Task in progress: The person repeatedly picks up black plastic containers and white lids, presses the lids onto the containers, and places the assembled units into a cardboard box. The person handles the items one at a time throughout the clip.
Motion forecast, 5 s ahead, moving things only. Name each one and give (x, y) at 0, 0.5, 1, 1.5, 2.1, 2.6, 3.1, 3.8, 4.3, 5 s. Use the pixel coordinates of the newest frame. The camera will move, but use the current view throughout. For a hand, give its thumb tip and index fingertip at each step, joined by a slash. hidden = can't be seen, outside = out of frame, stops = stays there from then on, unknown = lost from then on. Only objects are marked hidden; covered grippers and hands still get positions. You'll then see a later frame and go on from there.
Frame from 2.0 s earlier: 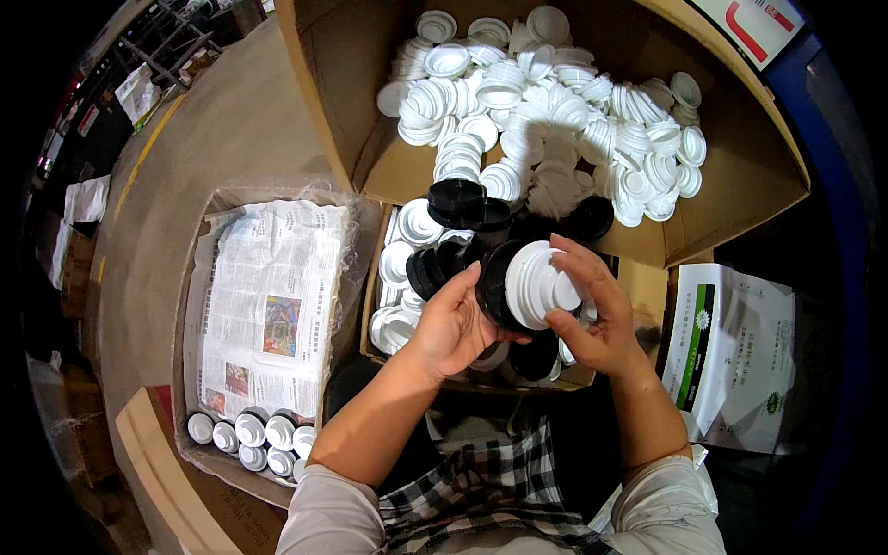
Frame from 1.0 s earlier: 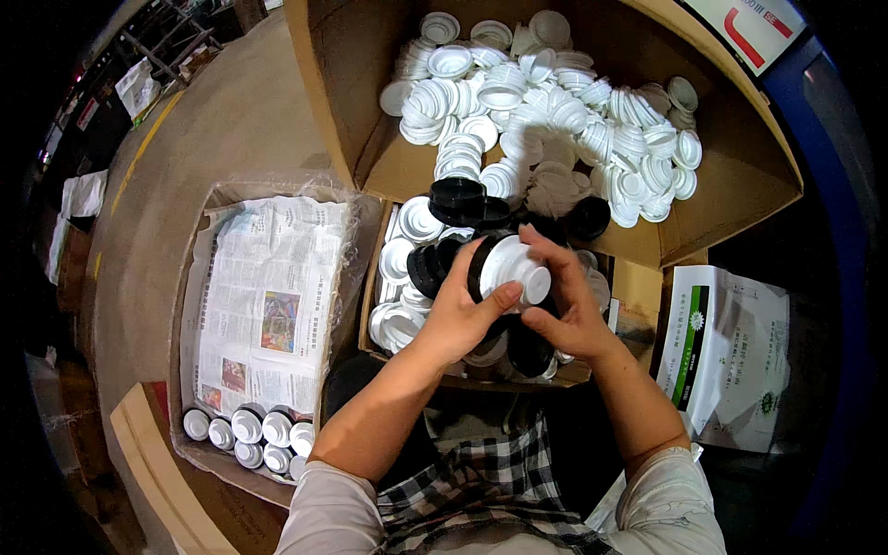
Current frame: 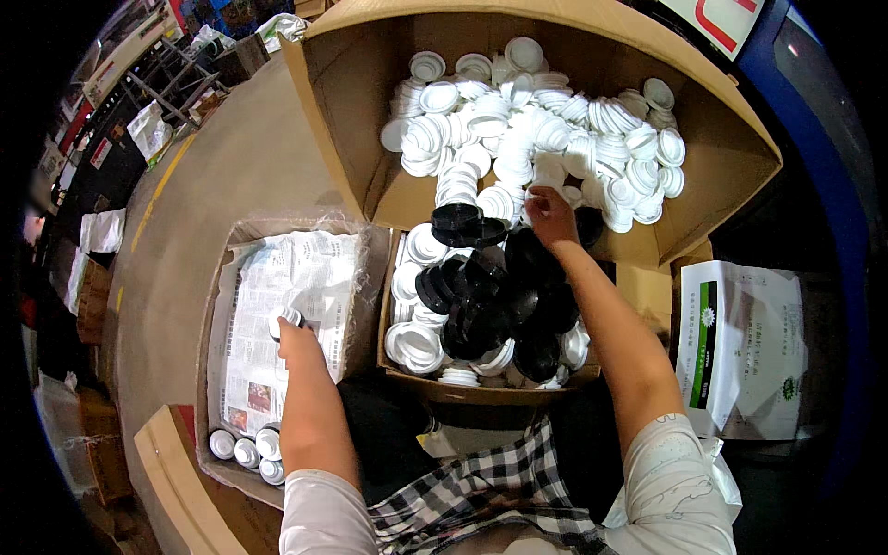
black plastic container: (297, 318) (312, 331) stops
white plastic lid: hidden (492, 204) (523, 217) (535, 260) (549, 265) (538, 268) (537, 267) (544, 293) (296, 281) (303, 286)
black plastic container: (457, 222) (458, 222) (438, 230) (469, 247) (499, 246) (510, 241) (509, 243) (525, 286) (401, 285) (318, 284)
left hand: (287, 303)/(290, 321) (443, 214)/(437, 223) (434, 226)/(431, 204) (458, 241)/(476, 225) (462, 244)/(499, 226) (491, 258)/(513, 230) (509, 273)/(513, 235) (544, 304)/(524, 263) (305, 257)/(311, 270) (425, 220)/(418, 217)
right hand: (528, 203)/(532, 192) (491, 216)/(506, 194) (557, 217)/(540, 206) (581, 239)/(530, 238) (544, 307)/(565, 232) (539, 311)/(553, 240) (533, 311)/(548, 239) (569, 247)/(542, 254) (569, 228)/(565, 224) (474, 182)/(481, 177)

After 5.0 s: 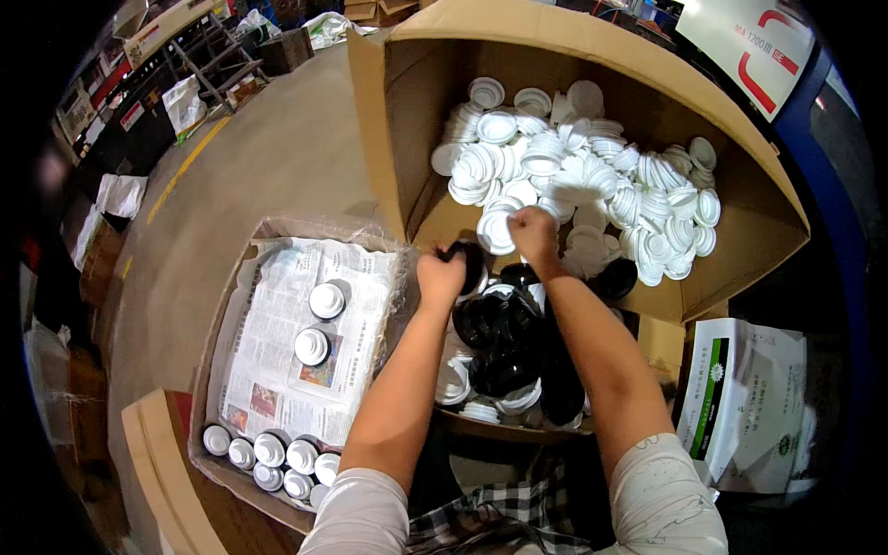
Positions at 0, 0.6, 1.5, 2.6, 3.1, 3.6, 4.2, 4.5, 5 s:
white plastic lid: (499, 230) (553, 287) (559, 299) (570, 307) (553, 315) (558, 309) (554, 314) (573, 319) (348, 307)
black plastic container: (463, 264) (505, 294) (527, 281) (540, 289) (523, 280) (526, 294) (523, 295) (552, 308) (319, 302)
left hand: (457, 253)/(450, 248) (460, 256)/(517, 245) (507, 273)/(539, 247) (537, 292)/(543, 264) (483, 265)/(517, 251) (510, 277)/(544, 267) (560, 319)/(541, 273) (577, 334)/(557, 290) (346, 314)/(322, 295)
right hand: (509, 219)/(515, 215) (559, 322)/(566, 252) (556, 335)/(578, 282) (580, 301)/(585, 251) (533, 342)/(563, 279) (537, 338)/(572, 274) (557, 329)/(568, 263) (613, 278)/(574, 279) (585, 249)/(580, 240)

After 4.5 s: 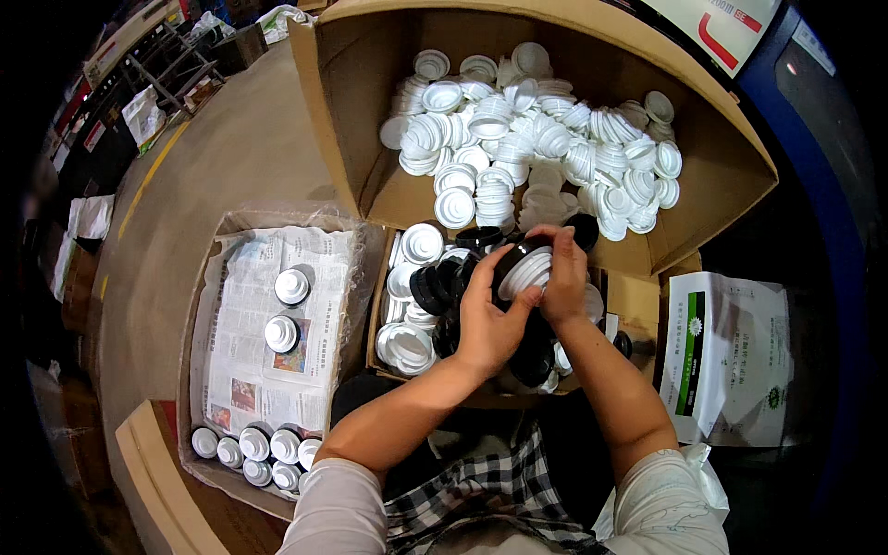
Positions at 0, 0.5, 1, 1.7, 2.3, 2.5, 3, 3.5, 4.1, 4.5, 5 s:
white plastic lid: (527, 273) (308, 282) (243, 371) stops
black plastic container: (506, 265) (279, 280) (268, 325) (260, 372) stops
white plastic lid: hidden hidden (449, 207) (544, 229) (510, 292) (504, 284) (532, 269) (520, 284) (502, 292) (496, 294) (520, 307)
black plastic container: hidden hidden hidden (513, 291) (453, 272) (447, 269) (459, 270) (468, 278) (468, 279) (462, 286) (498, 297)
left hand: (537, 291)/(513, 247) (308, 291)/(285, 276) (260, 350)/(241, 355) (483, 290)/(503, 277) (424, 286)/(450, 257) (422, 287)/(449, 253) (426, 285)/(458, 257) (424, 278)/(476, 260) (447, 286)/(489, 274) (477, 299)/(481, 277) (522, 330)/(504, 286)
right hand: (570, 230)/(531, 236) (545, 207)/(540, 199) (454, 238)/(465, 216) (532, 267)/(538, 259) (536, 288)/(554, 247) (522, 297)/(531, 253) (513, 319)/(553, 245) (511, 323)/(538, 254) (500, 331)/(519, 275) (493, 336)/(509, 277) (552, 257)/(518, 269)

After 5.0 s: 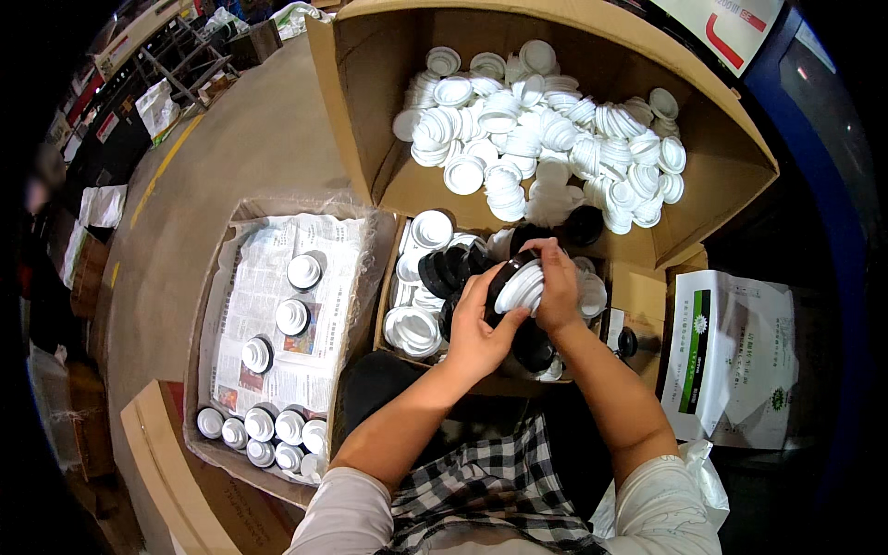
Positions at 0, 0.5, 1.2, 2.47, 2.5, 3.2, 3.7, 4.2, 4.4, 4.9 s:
white plastic lid: (522, 287) (324, 292) (285, 376) stops
black plastic container: (501, 279) (390, 332) (301, 373) stops
white plastic lid: hidden hidden hidden (522, 194) (518, 189) (518, 245) (516, 249) (500, 255) (495, 255) (480, 262)
black plastic container: hidden hidden (497, 268) (412, 245) (412, 245) (467, 255) (478, 259) (466, 251) (462, 252) (450, 259)
left hand: (523, 311)/(507, 267) (331, 308)/(308, 300) (484, 272)/(488, 243) (388, 233)/(441, 225) (391, 232)/(444, 225) (438, 243)/(486, 235) (464, 252)/(499, 232) (470, 261)/(490, 230) (470, 260)/(490, 228) (499, 275)/(482, 237)
right hand: (553, 240)/(521, 252) (562, 229)/(529, 233) (524, 240)/(524, 236) (558, 196)/(555, 174) (559, 200)/(557, 173) (520, 271)/(546, 223) (510, 293)/(537, 225) (499, 299)/(534, 234) (498, 299)/(533, 235) (494, 298)/(517, 231)

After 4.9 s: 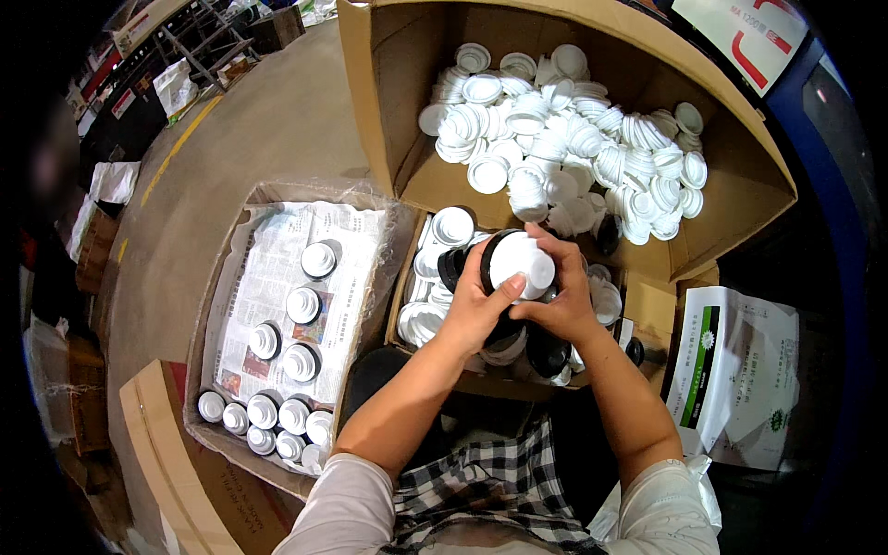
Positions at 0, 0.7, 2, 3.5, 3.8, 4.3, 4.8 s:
white plastic lid: (522, 266) (526, 278) (326, 340) stops
black plastic container: (490, 261) (503, 266) (343, 337) stops
white plastic lid: hidden hidden hidden (605, 240) (606, 253) (547, 273) (530, 278)
black plastic container: hidden hidden (525, 284) (528, 268) (533, 268) (505, 276) (498, 273)
left hand: (524, 279)/(508, 239) (524, 282)/(502, 247) (424, 322)/(430, 302) (485, 258)/(511, 246) (470, 254)/(507, 232) (473, 256)/(516, 240) (479, 261)/(507, 238)
right hand: (518, 301)/(544, 235) (559, 239)/(530, 240) (519, 291)/(520, 274) (579, 285)/(609, 218) (594, 281)/(618, 217) (538, 306)/(562, 244) (524, 310)/(546, 250)

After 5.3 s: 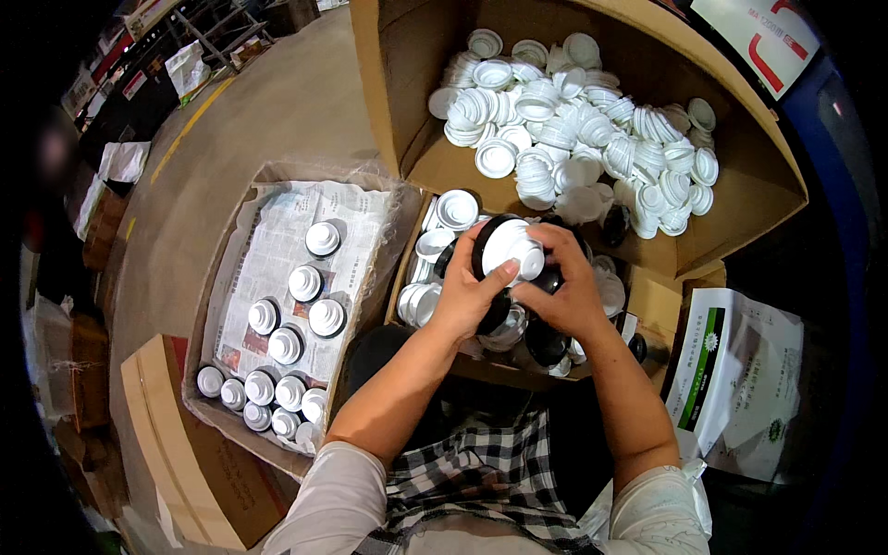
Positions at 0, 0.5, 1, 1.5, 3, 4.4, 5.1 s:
white plastic lid: (512, 253) (535, 269) (292, 293) (316, 362) stops
black plastic container: (481, 246) (514, 258) (397, 320) (331, 355) stops
white plastic lid: hidden hidden hidden hidden (585, 204) (547, 253) (541, 256)
left hand: (522, 267)/(499, 223) (540, 287)/(520, 244) (288, 300)/(285, 302) (306, 356)/(298, 346) (471, 219)/(513, 209) (507, 254)/(515, 217) (532, 264)/(515, 221)
right hand: (523, 276)/(545, 226) (569, 230)/(544, 231) (576, 224)/(554, 223) (572, 227)/(556, 226) (603, 201)/(614, 189) (525, 288)/(561, 244) (521, 286)/(560, 218)

